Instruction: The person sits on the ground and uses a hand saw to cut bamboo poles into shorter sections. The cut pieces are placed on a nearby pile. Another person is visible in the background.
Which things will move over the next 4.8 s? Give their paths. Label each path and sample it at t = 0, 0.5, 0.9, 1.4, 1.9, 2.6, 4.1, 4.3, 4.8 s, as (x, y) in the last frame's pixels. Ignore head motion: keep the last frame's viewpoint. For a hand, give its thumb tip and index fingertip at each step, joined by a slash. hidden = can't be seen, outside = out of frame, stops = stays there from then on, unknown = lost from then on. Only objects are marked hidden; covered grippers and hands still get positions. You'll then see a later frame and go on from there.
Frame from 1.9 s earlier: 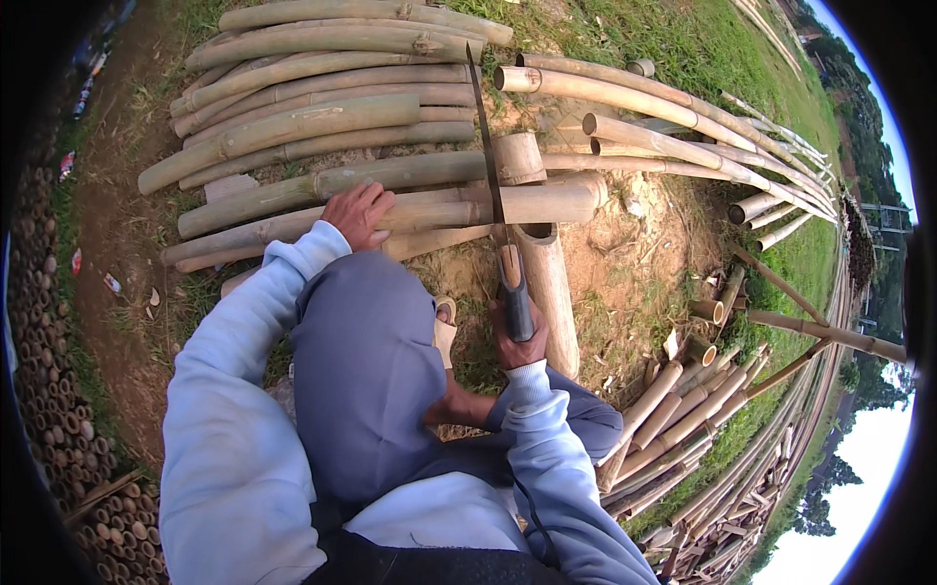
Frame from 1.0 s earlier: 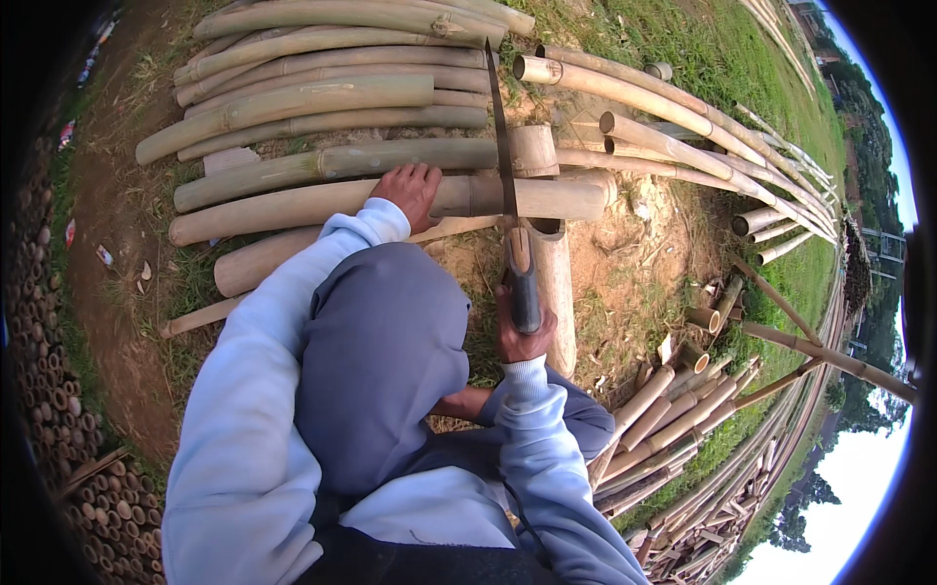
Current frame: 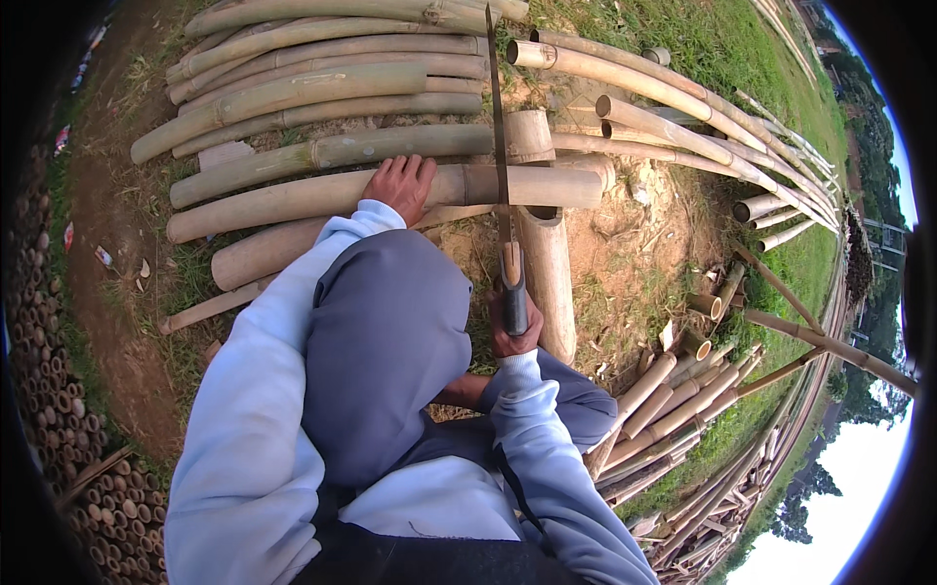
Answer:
hand saw: (504, 187) (509, 187) (511, 197) (521, 291) (519, 298) (515, 204) (517, 260) (510, 201) (517, 198)
right hand: (489, 295)/(499, 286) (499, 289)/(509, 284) (514, 286)/(521, 279) (514, 409)/(523, 400) (513, 427)/(523, 410) (510, 333)/(514, 322) (517, 375)/(522, 369) (502, 336)/(511, 330) (512, 306)/(518, 305)

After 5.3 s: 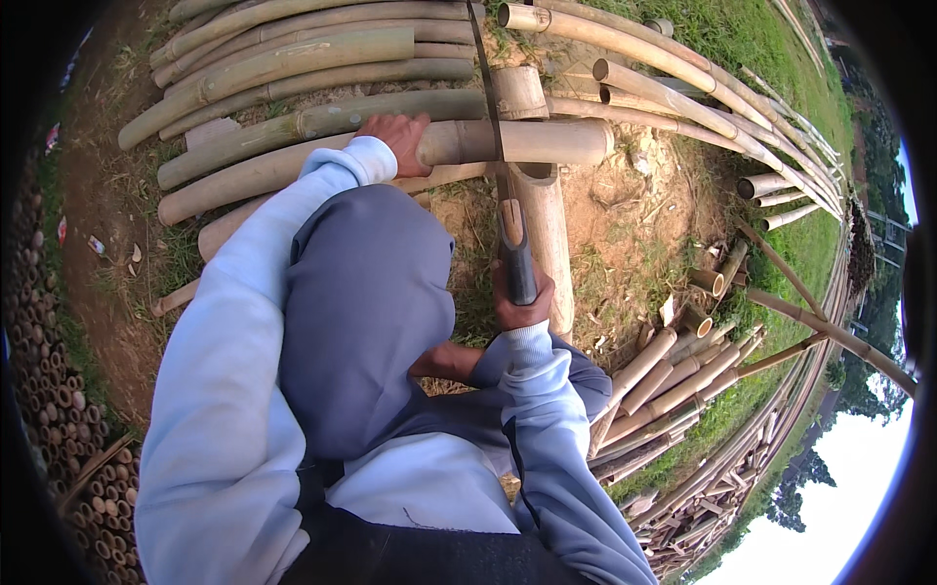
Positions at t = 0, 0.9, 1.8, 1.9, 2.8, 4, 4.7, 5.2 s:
hand saw: (499, 158) (493, 176) (498, 202) (502, 265) (493, 203) (500, 244) (494, 178) (493, 173)
thick tan-green bamboo pole: (378, 151) (364, 163) (362, 158) (360, 161) (363, 154) (361, 157) (369, 152) (369, 152)
right hand: (492, 279)/(505, 277) (488, 289)/(497, 274) (491, 325)/(500, 313) (498, 396)/(507, 378) (488, 320)/(499, 309) (498, 378)/(507, 359) (484, 301)/(494, 291) (486, 302)/(494, 294)

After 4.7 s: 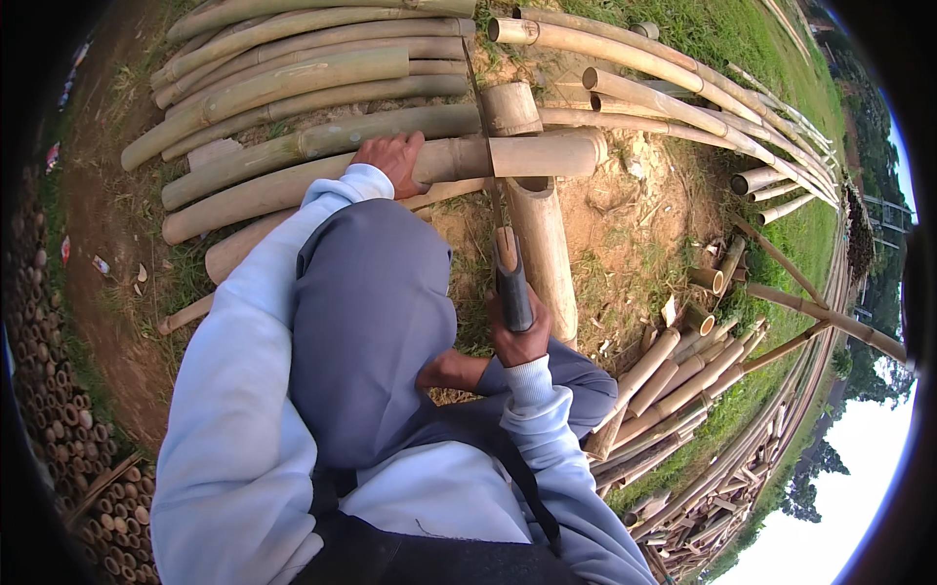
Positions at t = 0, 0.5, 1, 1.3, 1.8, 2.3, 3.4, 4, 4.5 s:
hand saw: (496, 190) (495, 186) (490, 178) (499, 252) (489, 164) (486, 173) (507, 212) (505, 263) (503, 247)
right hand: (490, 311)/(500, 301) (492, 312)/(499, 304) (486, 295)/(496, 292) (502, 368)/(507, 353) (486, 282)/(496, 274) (484, 285)/(494, 276) (508, 344)/(515, 337) (504, 391)/(514, 381) (503, 378)/(510, 359)

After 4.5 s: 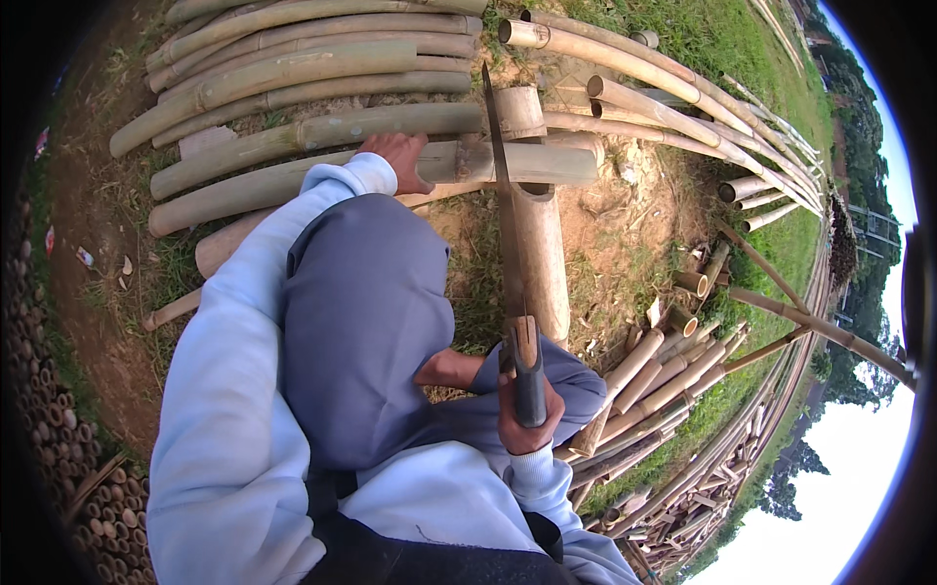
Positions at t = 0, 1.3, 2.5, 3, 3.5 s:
hand saw: (509, 252) (510, 258) (501, 173) (503, 156) (504, 179)
right hand: (505, 380)/(512, 362) (505, 382)/(512, 361) (496, 300)/(504, 288) (497, 282)/(504, 280) (494, 300)/(500, 296)

